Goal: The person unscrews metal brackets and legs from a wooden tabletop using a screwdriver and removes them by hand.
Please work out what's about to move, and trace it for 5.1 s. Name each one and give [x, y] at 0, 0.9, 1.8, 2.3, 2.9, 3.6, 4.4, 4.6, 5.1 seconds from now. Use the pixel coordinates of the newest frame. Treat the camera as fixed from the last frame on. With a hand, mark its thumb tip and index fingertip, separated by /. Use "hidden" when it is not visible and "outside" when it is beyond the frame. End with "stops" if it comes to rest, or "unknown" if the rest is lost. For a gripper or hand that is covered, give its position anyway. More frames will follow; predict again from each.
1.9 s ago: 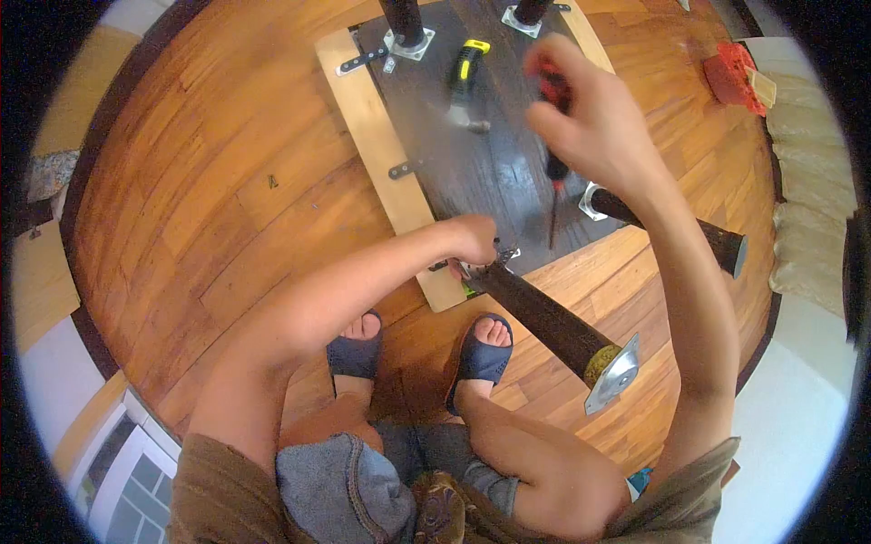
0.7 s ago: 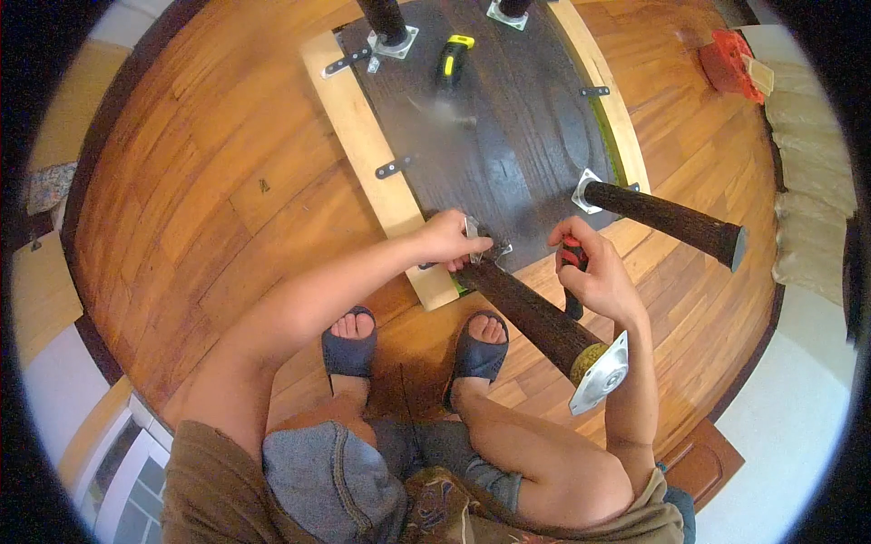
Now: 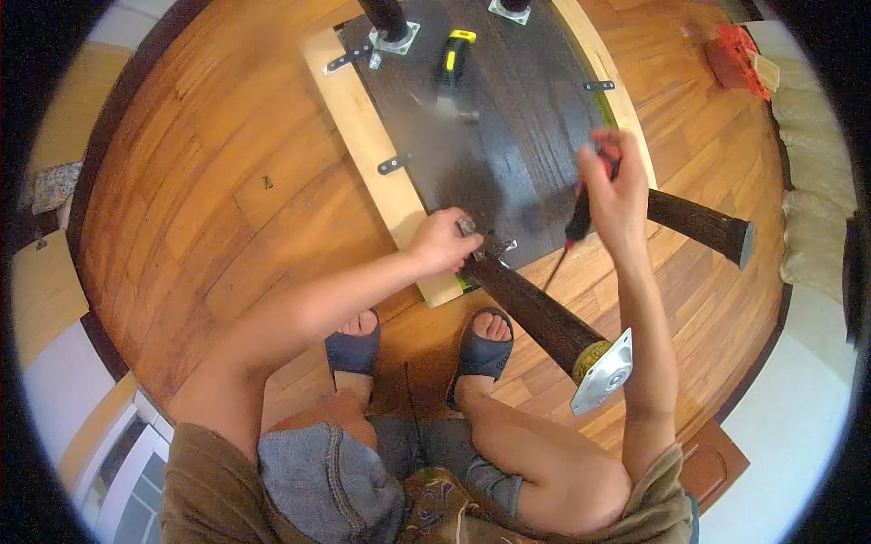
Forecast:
red and black screwdriver: [580, 218] [498, 147] [454, 148] [457, 149] [449, 151] [444, 150] [438, 151] [424, 158] [414, 100]
small silver metal bracket piece: [468, 230] [479, 230] [477, 239] [476, 243] [473, 245] hidden hidden hidden [458, 252]
left hand: [476, 241]/[472, 234] [474, 246]/[481, 211] [467, 244]/[481, 227] [475, 235]/[469, 232] [474, 235]/[467, 235] [472, 252]/[467, 245] [467, 253]/[463, 246] [468, 252]/[456, 246] [460, 229]/[450, 236]
right hand: [582, 152]/[594, 138] [484, 61]/[497, 65] [416, 87]/[423, 93] [421, 95]/[429, 91] [416, 94]/[420, 81] [403, 98]/[417, 84] [406, 106]/[410, 95] [384, 121]/[377, 95] [370, 50]/[361, 6]

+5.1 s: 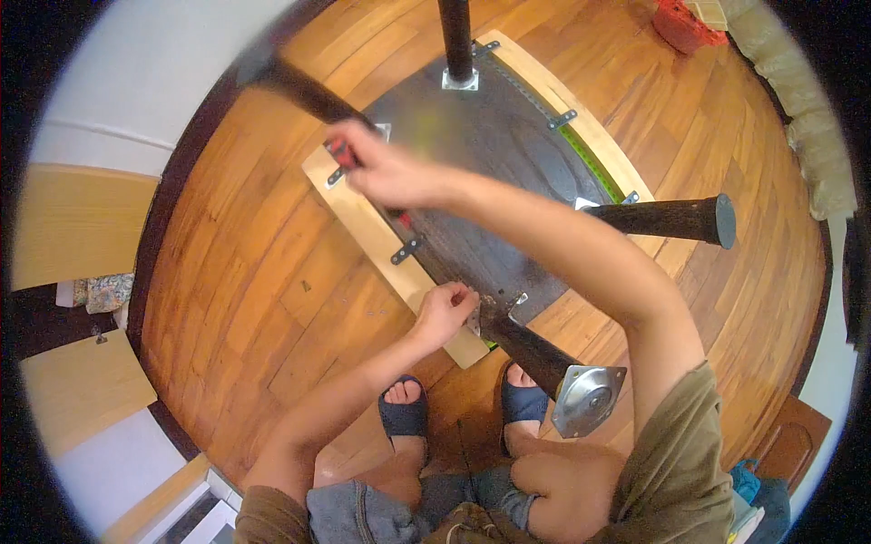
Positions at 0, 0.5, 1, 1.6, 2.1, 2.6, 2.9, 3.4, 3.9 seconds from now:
red and black screwdriver: [392, 208] [534, 259] hidden hidden [577, 329] [540, 361] [518, 371] stops
dark table leg with silver mounting plate: [539, 358] [539, 358] [539, 358] [539, 358] [539, 358] [539, 358] [548, 324] [551, 327] [564, 334]
small silver metal bracket piece: [475, 317] [473, 320] [484, 312] hidden hidden hidden [503, 294] [516, 286] [516, 285]
left hand: [474, 296]/[467, 304] [448, 326]/[442, 322] [479, 320]/[479, 313] [478, 327]/[480, 318] [512, 309]/[516, 298] [511, 307]/[516, 297] [487, 302]/[487, 297] [502, 314]/[506, 309] [504, 318]/[506, 314]
right hand: [347, 176]/[329, 140] [539, 273]/[532, 258] [509, 370]/[536, 322] [507, 342]/[529, 287] [551, 325]/[570, 295] [534, 336]/[556, 311] [539, 308]/[563, 283] [562, 317]/[583, 296] [578, 338]/[597, 312]

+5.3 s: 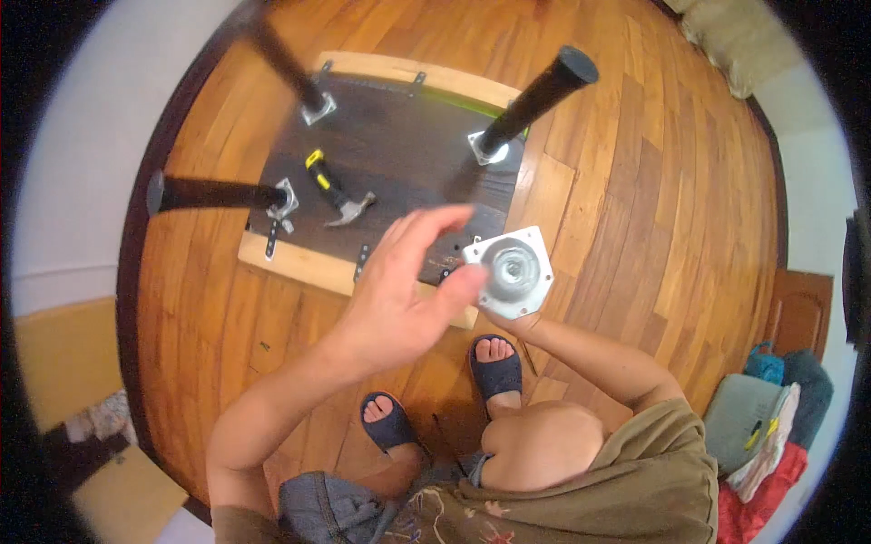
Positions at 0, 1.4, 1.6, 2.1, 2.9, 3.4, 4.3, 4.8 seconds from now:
red and black screwdriver: [527, 356] hidden hidden hidden [519, 315] [542, 312] [610, 209] [560, 167]
dark table leg with silver mounting plate: [495, 276] [580, 227] [580, 226] [546, 226] [595, 228] [485, 281] [480, 275] [463, 290]
left hand: [477, 288]/[465, 229] [508, 306]/[512, 262] [506, 308]/[511, 262] [458, 304]/[465, 259] [460, 215]/[478, 238] [476, 289]/[491, 252] [476, 298]/[473, 269] [449, 294]/[437, 277]
right hand: [465, 286]/[465, 260] [466, 250]/[493, 238] [468, 251]/[494, 239] [469, 249]/[494, 238] [510, 341]/[518, 328] [540, 324]/[549, 318] [569, 220]/[570, 212] [509, 182]/[507, 189]

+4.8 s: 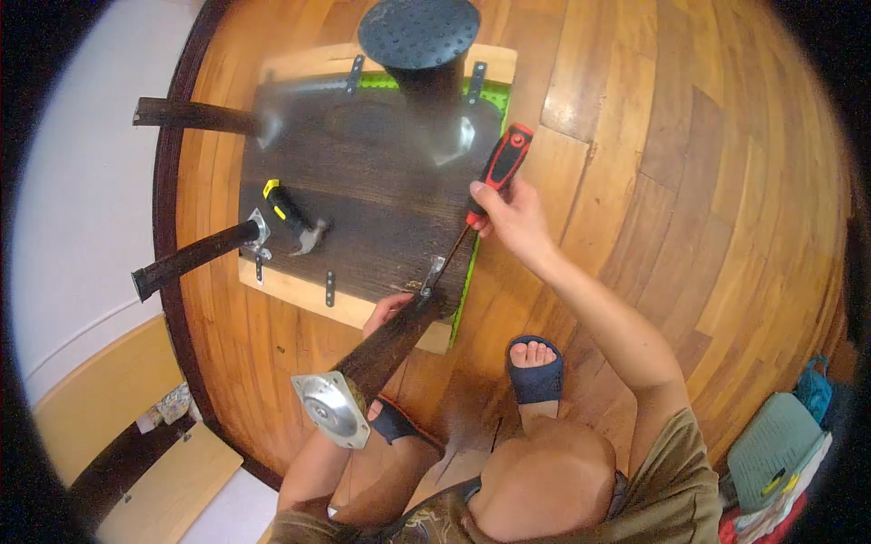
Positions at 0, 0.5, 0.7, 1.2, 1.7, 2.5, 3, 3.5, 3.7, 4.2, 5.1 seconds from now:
red and black screwdriver: [485, 200] [473, 202] [463, 202] [455, 191] [385, 196] [391, 172] [397, 193] [396, 203] [396, 205] [397, 207] [405, 214]
left hand: [418, 317]/[410, 295] [403, 290]/[409, 282] [406, 284]/[412, 275] [424, 268]/[431, 262] [426, 267]/[428, 259] [414, 271]/[417, 263] [421, 264]/[426, 262] [419, 268]/[420, 268] [420, 268]/[418, 269] [421, 269]/[418, 271] [417, 308]/[430, 318]
right hand: [472, 186]/[479, 188] [461, 184]/[468, 190] [453, 185]/[462, 189] [441, 185]/[454, 188] [379, 219]/[403, 199] [362, 164]/[385, 133] [369, 153]/[395, 121] [364, 154]/[375, 131] [361, 162]/[373, 140] [365, 155]/[379, 137] [377, 174]/[383, 134]

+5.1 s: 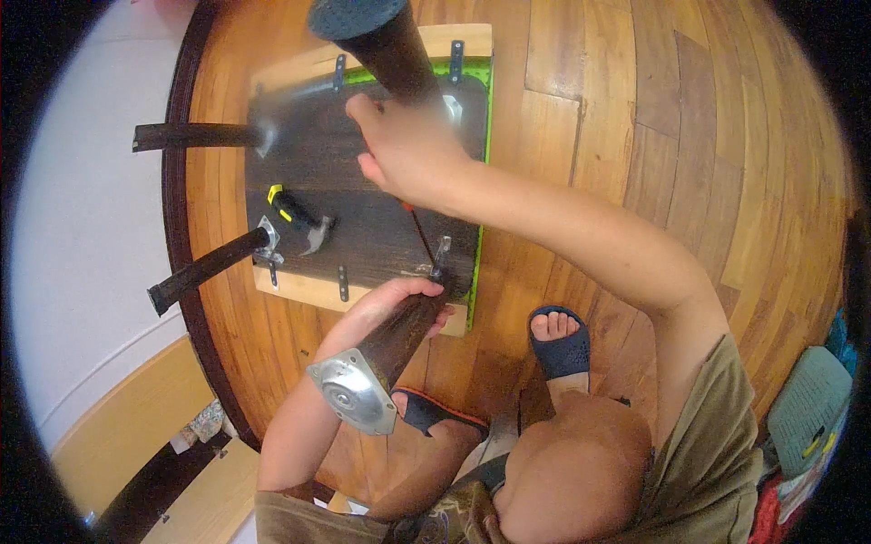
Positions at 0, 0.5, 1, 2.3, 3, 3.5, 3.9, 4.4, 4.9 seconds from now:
red and black screwdriver: [400, 190] [432, 248] [414, 296] [425, 283] [438, 297] [435, 291] [447, 319] [466, 325] [469, 325]
dark table leg with silver mounting plate: [395, 340] [357, 366] [330, 341] [325, 348] [332, 366] [331, 370] [333, 360] [282, 388] [282, 377]
left hand: [427, 285]/[443, 295] [390, 329]/[404, 323] [345, 348]/[340, 332] [360, 337]/[344, 323] [369, 345]/[346, 334] [363, 346]/[344, 337] [364, 340]/[349, 331] [317, 377]/[260, 345] [309, 359]/[273, 343]
right hand: [368, 156]/[367, 117] [437, 228]/[448, 187] [433, 298]/[430, 278] [437, 292]/[436, 269] [448, 304]/[458, 289] [447, 293]/[451, 277] [458, 321]/[464, 308] [482, 331]/[481, 308] [488, 333]/[478, 311]

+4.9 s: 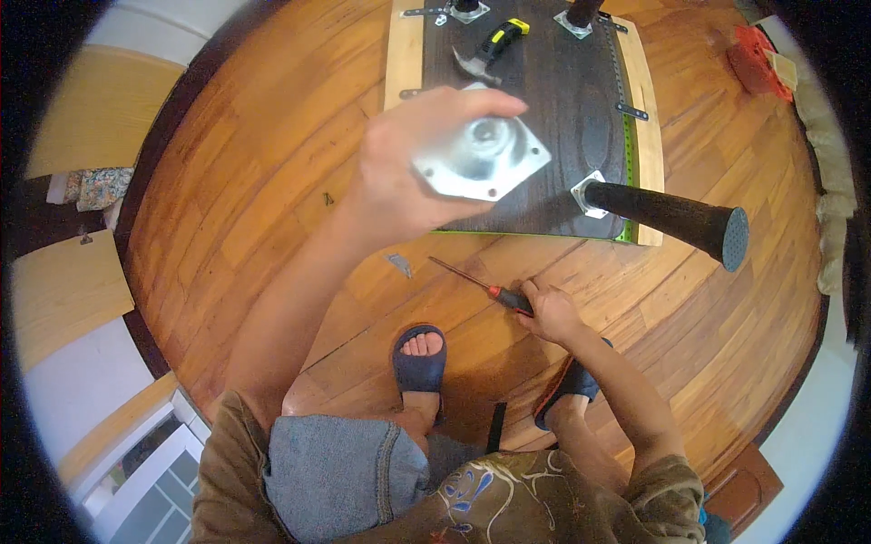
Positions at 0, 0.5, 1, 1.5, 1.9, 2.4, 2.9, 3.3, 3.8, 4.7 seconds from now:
red and black screwdriver: [504, 295] [507, 297] [538, 280] [509, 245] [511, 230] [514, 225] [515, 223] [514, 224] [519, 212] [524, 223]
dark table leg with silver mounting plate: [465, 166] [438, 189] [426, 181] [346, 144] [352, 157] stops
left hand: [490, 189]/[508, 112] [451, 215]/[466, 142] [437, 207]/[448, 140] [349, 169]/[309, 62] [380, 181]/[356, 115] [434, 203]/[442, 199] [438, 186]/[448, 184] [439, 187]/[447, 184] [439, 184]/[447, 180] [417, 181]/[424, 185]
right hand: [519, 317]/[526, 291] [527, 309]/[528, 293] [559, 301]/[565, 282] [527, 273]/[535, 257] [528, 250]/[533, 233] [531, 246]/[536, 226] [534, 245]/[539, 226] [538, 240]/[539, 229] [570, 213]/[565, 226] [566, 227]/[568, 226]

